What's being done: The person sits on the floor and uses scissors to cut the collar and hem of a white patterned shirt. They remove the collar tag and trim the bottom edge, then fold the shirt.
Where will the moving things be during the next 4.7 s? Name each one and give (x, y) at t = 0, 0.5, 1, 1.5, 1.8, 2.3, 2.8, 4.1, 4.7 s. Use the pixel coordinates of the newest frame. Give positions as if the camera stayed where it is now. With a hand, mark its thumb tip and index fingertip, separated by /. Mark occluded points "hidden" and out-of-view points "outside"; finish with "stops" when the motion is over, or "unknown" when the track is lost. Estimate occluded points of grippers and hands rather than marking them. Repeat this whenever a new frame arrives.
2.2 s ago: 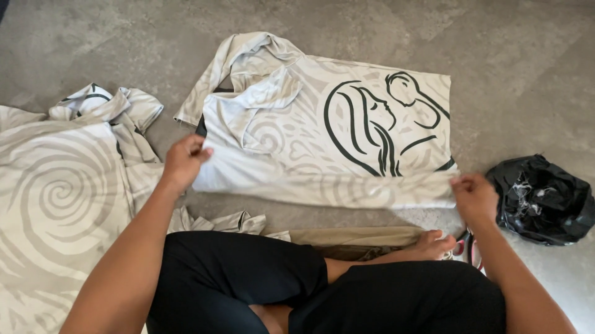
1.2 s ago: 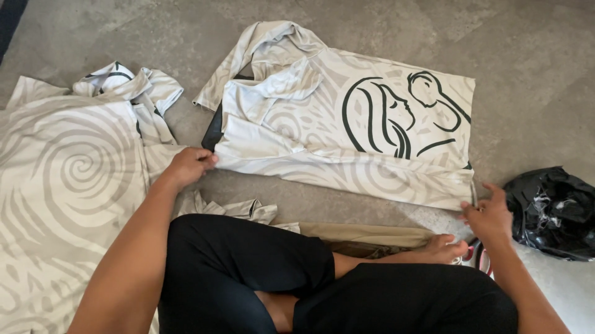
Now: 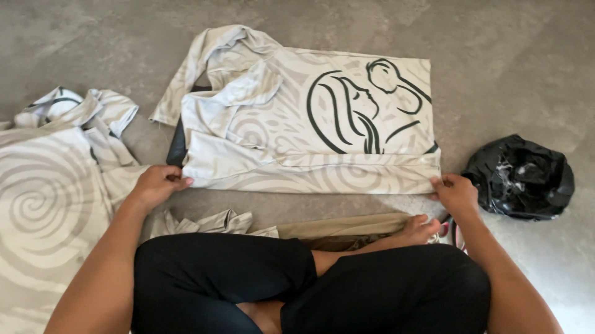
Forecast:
left hand: (194, 181)/(186, 179) (191, 178)/(183, 171) (190, 163)/(183, 165) (197, 145)/(189, 143) (202, 138)/(193, 137) (192, 154)/(183, 161) (187, 190)/(181, 182) (185, 179)/(181, 176) (194, 157)/(178, 162)
right hand: (436, 179)/(440, 181) (432, 186)/(436, 188) (436, 171)/(447, 173) (435, 168)/(440, 163) (432, 166)/(436, 163) (429, 166)/(443, 164) (428, 188)/(446, 177) (435, 183)/(442, 185) (435, 175)/(449, 157)

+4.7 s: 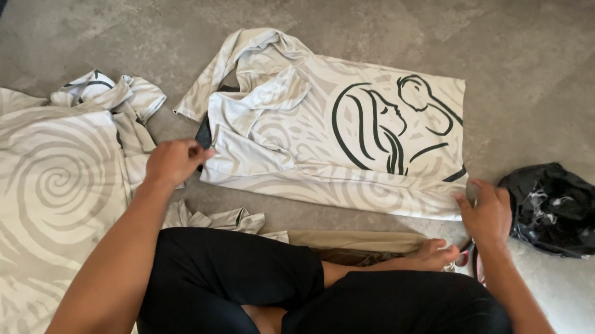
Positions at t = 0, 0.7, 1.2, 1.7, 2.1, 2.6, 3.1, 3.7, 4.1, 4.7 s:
white patterned long-sleeve shirt with black line drawing: (332, 130) (329, 124) (333, 134) (330, 140) (328, 134) (323, 120) (318, 121) (328, 129) stops
left hand: (216, 152)/(199, 154) (224, 120)/(212, 117) (216, 178)/(219, 180) (201, 186)/(200, 180) (206, 179)/(204, 177) (199, 171)/(199, 172) (236, 179)/(234, 174) (243, 177)/(236, 170) (245, 177)/(236, 175) (279, 188)/(291, 167)
right hand: (458, 196)/(475, 180) (451, 183)/(456, 174) (432, 210)/(437, 214) (422, 214)/(423, 205) (347, 184)/(348, 167) (288, 95)/(296, 75) (299, 105)/(330, 60) (414, 181)/(411, 153) (434, 193)/(439, 171) (472, 181)/(474, 148)

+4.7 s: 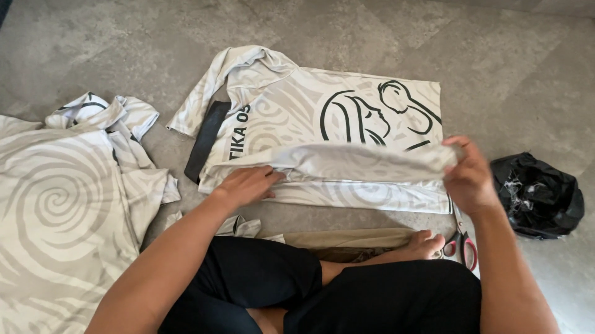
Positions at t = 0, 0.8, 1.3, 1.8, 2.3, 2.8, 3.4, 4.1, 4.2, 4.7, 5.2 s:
left hand: (273, 195)/(282, 175) (252, 175)/(242, 167) (228, 191)/(228, 191) (214, 188)/(206, 187) (215, 189)/(205, 197) (222, 190)/(218, 195) (221, 192)/(220, 193) (248, 167)/(251, 158) (273, 161)/(281, 149) (303, 146)/(302, 142) (289, 153)/(289, 149)
right hand: (447, 176)/(446, 145) (442, 171)/(444, 169) (410, 195)/(419, 181) (432, 176)/(432, 176) (436, 180)/(441, 175) (366, 167)/(362, 154) (301, 146)/(299, 138) (430, 179)/(428, 168) (431, 183)/(430, 175) (430, 179)/(431, 179) (428, 178)/(438, 172)

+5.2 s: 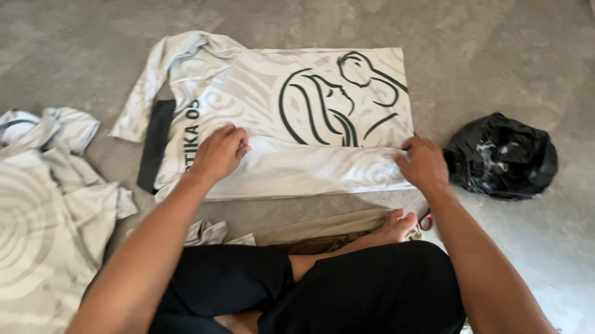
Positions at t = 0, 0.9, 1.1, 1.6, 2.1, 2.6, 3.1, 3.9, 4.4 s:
white patterned long-sleeve shirt with black line drawing: (277, 124) (267, 135) (273, 131) (282, 127) (307, 127) (304, 125) (300, 125) stops
red and black handled scissors: (427, 219) (427, 219) (427, 219) (427, 219) (466, 202) (485, 203) (476, 203) (466, 196) (448, 182)
left hand: (244, 149)/(242, 146) (167, 207)/(160, 205) (169, 202)/(160, 204) (288, 200)/(291, 189) (415, 162)/(416, 149) (398, 164)/(400, 156) (398, 156)/(397, 153) (391, 149)/(395, 146) (391, 146)/(392, 145)
right hand: (397, 156)/(405, 148) (393, 179)/(402, 182) (405, 178)/(411, 173) (430, 178)/(429, 177) (435, 217)/(454, 209) (437, 215)/(460, 211) (439, 223)/(460, 214) (434, 219)/(445, 209) (419, 207)/(431, 190)

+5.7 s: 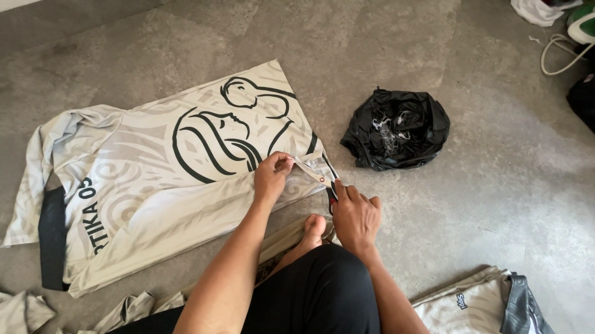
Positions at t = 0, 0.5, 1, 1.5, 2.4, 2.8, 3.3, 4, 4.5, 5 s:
white patterned long-sleeve shirt with black line drawing: (173, 174) (174, 174) (173, 178) (175, 164) (175, 164) (175, 164) (175, 164) (189, 169) (181, 171) (180, 170)
red and black handled scissors: (324, 182) (326, 182) (346, 194) (396, 199) (399, 194) (388, 195) (339, 207) (311, 246) stops
left hand: (291, 163)/(292, 160) (289, 161)/(292, 160) (291, 161)/(292, 159) (381, 131)/(380, 134) (377, 122)/(395, 109) (316, 165)/(319, 149) (189, 269)/(186, 233) (93, 271)/(92, 262) (115, 249)/(107, 234) (121, 243)/(113, 237)
right hand: (335, 203)/(337, 182) (335, 205)/(338, 185) (338, 222)/(358, 196) (360, 213)/(391, 203) (361, 210)/(389, 198) (352, 213)/(382, 197) (344, 216)/(364, 195) (335, 205)/(342, 180) (316, 168)/(310, 155) (305, 155)/(313, 149)

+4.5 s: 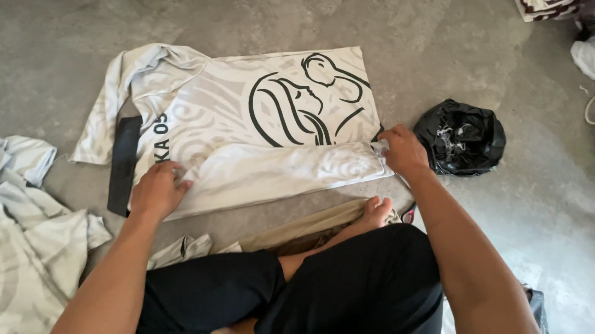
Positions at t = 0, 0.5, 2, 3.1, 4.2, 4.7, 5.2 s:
white patterned long-sleeve shirt with black line drawing: (249, 128) (248, 126) (255, 131) (252, 130) (257, 132) (255, 131) (249, 153)
left hand: (187, 184)/(179, 169) (191, 181)/(182, 174) (146, 210)/(145, 203) (135, 209)/(121, 226) (143, 217)/(141, 225) (142, 215)/(138, 215) (128, 250)/(123, 255)
right hand: (383, 153)/(379, 140) (377, 139)/(387, 135) (379, 147)/(392, 128) (408, 167)/(405, 153) (378, 162)/(390, 166) (380, 162)/(391, 158) (385, 181)/(394, 172)

